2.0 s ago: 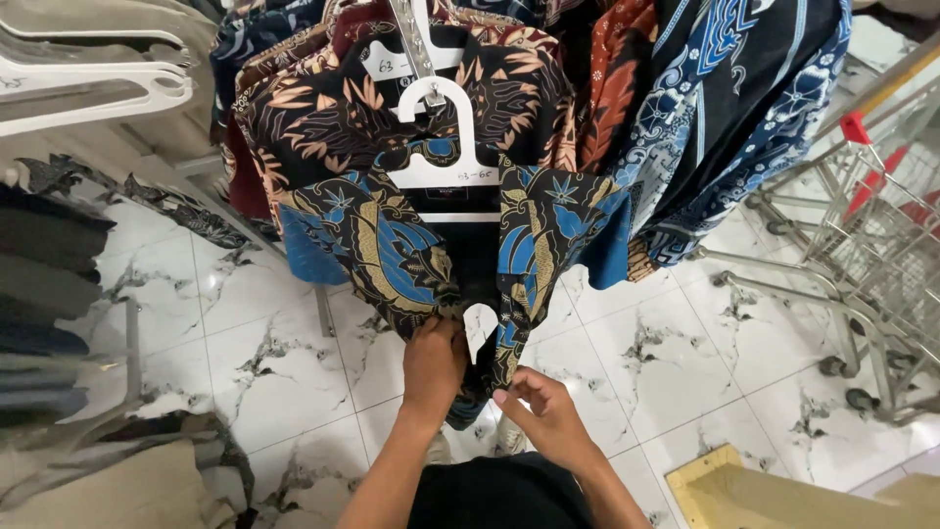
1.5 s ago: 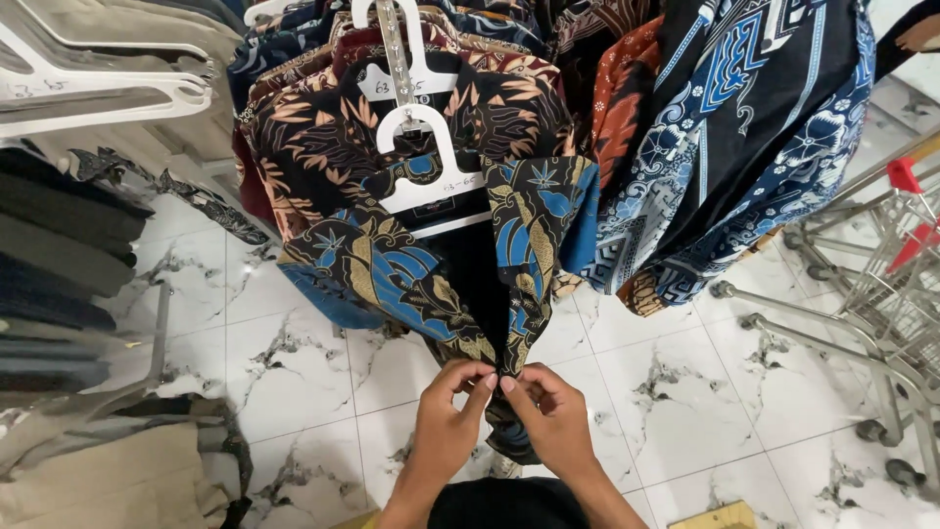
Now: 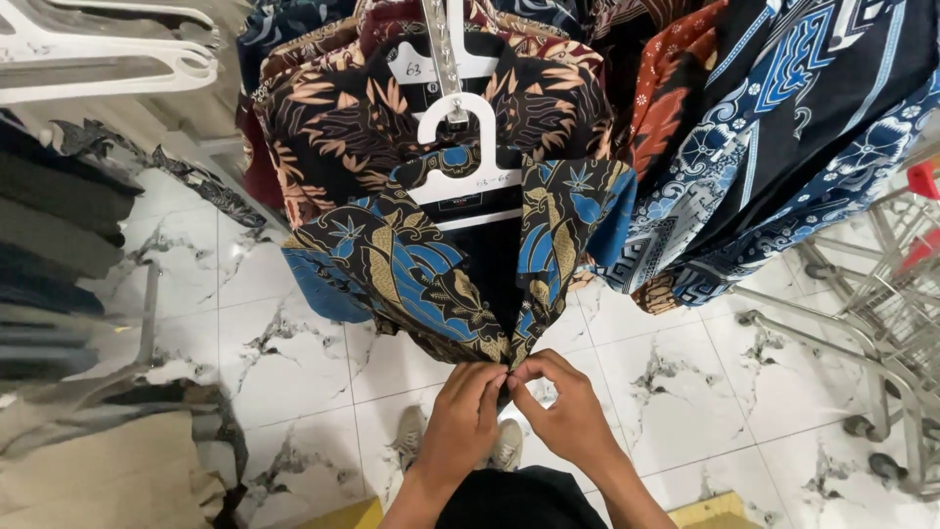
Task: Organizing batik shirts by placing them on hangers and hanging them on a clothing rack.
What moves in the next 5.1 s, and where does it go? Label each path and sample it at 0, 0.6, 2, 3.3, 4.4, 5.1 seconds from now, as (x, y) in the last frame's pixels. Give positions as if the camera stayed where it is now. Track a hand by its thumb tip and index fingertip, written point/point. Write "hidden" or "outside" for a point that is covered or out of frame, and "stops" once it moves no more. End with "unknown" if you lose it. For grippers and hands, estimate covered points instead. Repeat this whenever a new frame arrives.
black, blue and gold batik shirt on a white hanger: (463, 257) (445, 253) (450, 253) (465, 258) (451, 256) (443, 246)
left hand: (497, 382)/(507, 371) (459, 367)/(477, 361) (461, 317)/(458, 311) (479, 336)/(483, 325) (466, 339)/(472, 326) (451, 326)/(462, 325)
right hand: (513, 381)/(513, 385) (488, 375)/(485, 376) (504, 357)/(506, 360) (494, 340)/(493, 339) (466, 345)/(469, 331) (453, 336)/(458, 325)

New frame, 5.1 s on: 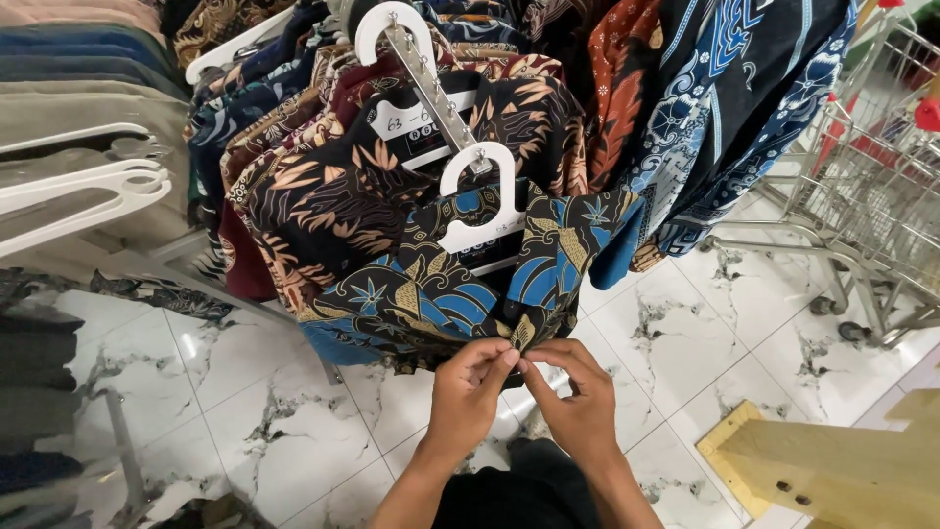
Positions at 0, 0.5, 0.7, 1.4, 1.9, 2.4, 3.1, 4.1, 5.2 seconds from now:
black, blue and gold batik shirt on a white hanger: (477, 282) (496, 264) (499, 263) (508, 259) (514, 256) (503, 259) (471, 267) stops
left hand: (514, 356)/(520, 351) (545, 327)/(546, 323) (550, 318)/(547, 314) (567, 323)/(544, 310) (561, 327)/(549, 323) (565, 332)/(560, 321) (499, 342)/(488, 336) (492, 352)/(498, 347) (498, 353)/(500, 339)
right hand: (520, 366)/(522, 354) (558, 333)/(556, 321) (565, 320)/(568, 309) (581, 321)/(584, 307) (584, 319)/(590, 311) (575, 323)/(575, 321) (518, 343)/(513, 338) (481, 324)/(491, 289) (504, 325)/(518, 313)

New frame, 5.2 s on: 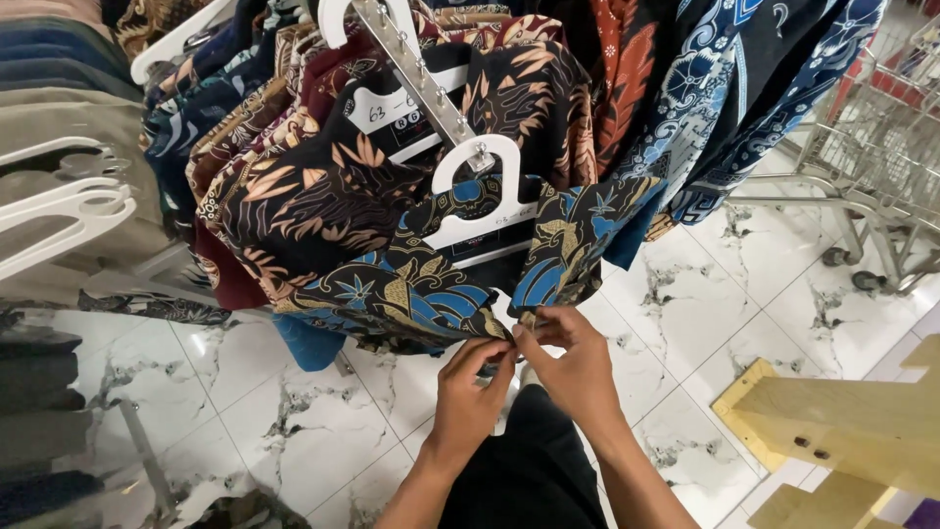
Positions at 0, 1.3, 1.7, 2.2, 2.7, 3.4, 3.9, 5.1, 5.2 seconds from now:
left hand: (514, 359)/(515, 345) (496, 328)/(490, 313) (480, 290)/(474, 279) (483, 283)/(482, 285) (514, 305)/(514, 309) (519, 306)/(510, 295) (509, 297)/(507, 288) (430, 253)/(413, 229) (435, 238)/(414, 203)
right hand: (518, 330)/(531, 314) (559, 317)/(557, 312) (546, 335)/(547, 332) (541, 336)/(538, 329) (524, 317)/(520, 304) (519, 311)/(516, 303) (508, 309)/(513, 295) (559, 223)/(575, 186) (543, 201)/(574, 144)

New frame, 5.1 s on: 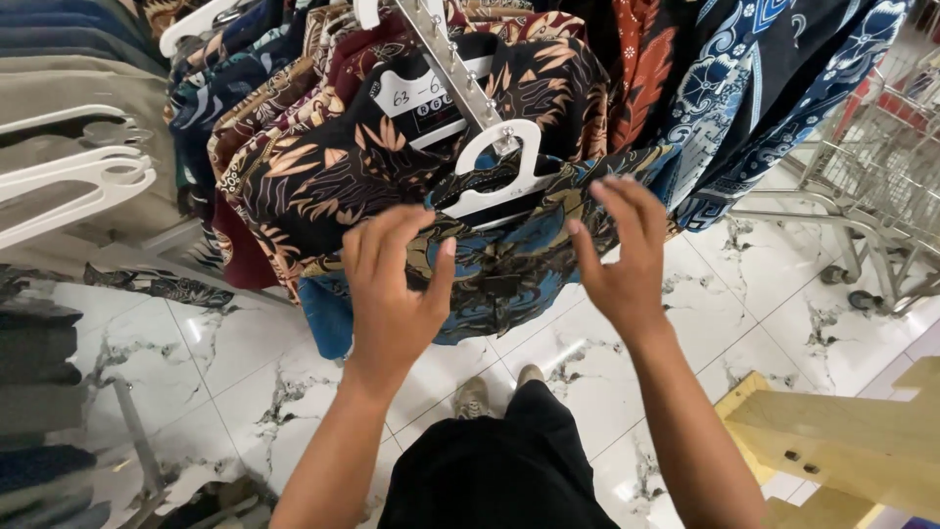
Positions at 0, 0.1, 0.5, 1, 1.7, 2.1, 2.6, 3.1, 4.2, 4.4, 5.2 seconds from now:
black, blue and gold batik shirt on a white hanger: (492, 257) (490, 256) (471, 246) (492, 253) (673, 373) outside (800, 397) (811, 362) outside outside outside
left hand: (448, 238)/(434, 214) (453, 224)/(434, 189) (396, 238)/(395, 224) (363, 270)/(371, 251) (614, 338)/(630, 334) (815, 257)/(927, 249) (745, 320)/(770, 308) (721, 382)/(722, 375) (887, 297)/outside (837, 320)/(928, 312) (790, 324)/(858, 308)
right hand: (573, 218)/(592, 181) (560, 195)/(594, 140) (565, 189)/(572, 170) (635, 190)/(623, 176) (756, 424)/(725, 400) outside (900, 453)/(900, 421) (836, 494)/(814, 469) outside outside outside

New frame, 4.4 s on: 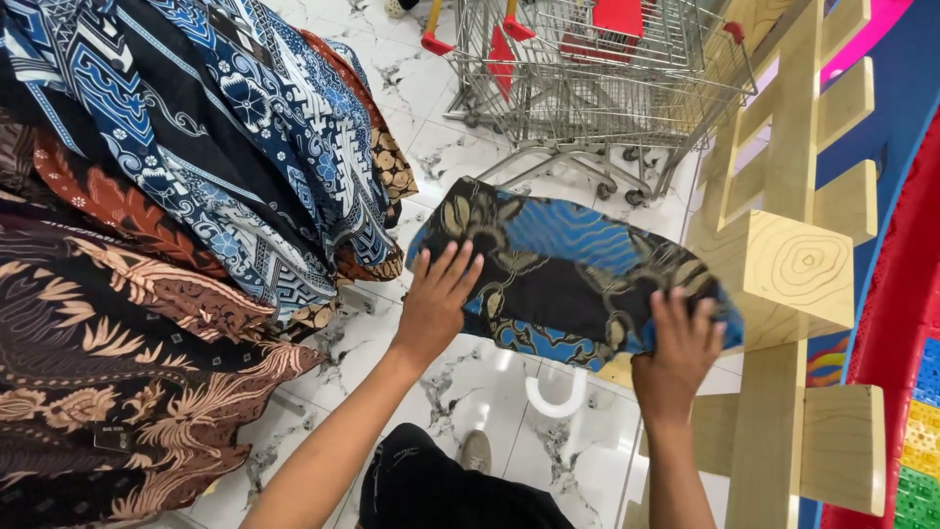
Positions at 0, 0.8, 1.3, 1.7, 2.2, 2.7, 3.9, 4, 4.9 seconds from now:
black, blue and gold batik shirt on a white hanger: (566, 279) (538, 263) (520, 319) (441, 330) (226, 480) outside outside outside outside
left hand: (447, 297)/(483, 259) (440, 311)/(467, 273) (403, 277)/(433, 241) (371, 407)/(381, 395) outside outside outside outside outside
right hand: (652, 355)/(658, 297) (626, 358)/(607, 313) (643, 310)/(614, 272) (542, 383)/(533, 375) (324, 382)/(317, 375) (22, 386)/(38, 372) (7, 390)/(8, 370) (24, 378)/(30, 365) outside

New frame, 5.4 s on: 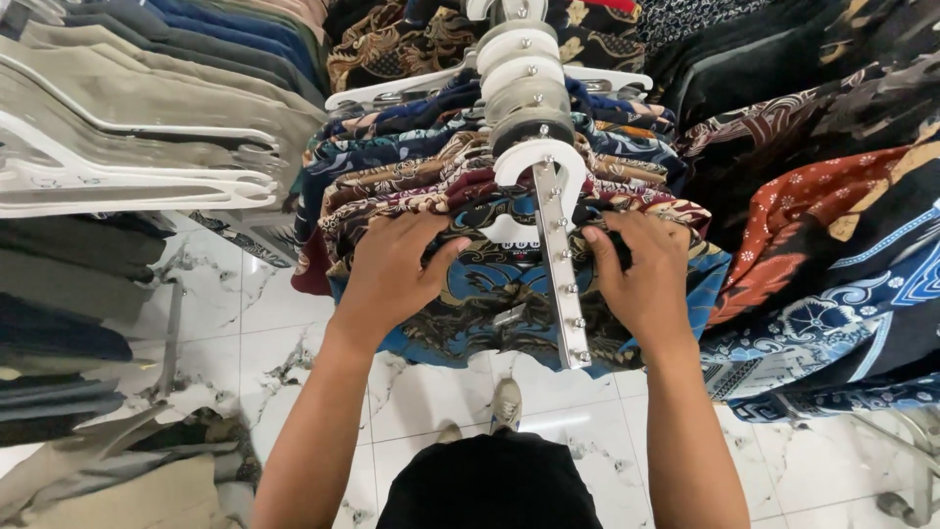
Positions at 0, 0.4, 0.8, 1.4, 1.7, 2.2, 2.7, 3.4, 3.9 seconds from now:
clear plastic hanger: hidden hidden hidden hidden hidden hidden (462, 75) (750, 18) (860, 344)
left hand: (465, 243)/(454, 221) (456, 256)/(436, 228) (469, 336)/(477, 340) outside (887, 240)/(894, 205) (586, 347)/(566, 309) (501, 264)/(444, 198) (500, 257)/(444, 196) (532, 397)/(506, 341)
right hand: (588, 227)/(600, 224) (601, 242)/(622, 239) (699, 273)/(717, 248) outside outside (731, 157)/(730, 143) (559, 75)/(546, 58) (829, 8)/outside outside

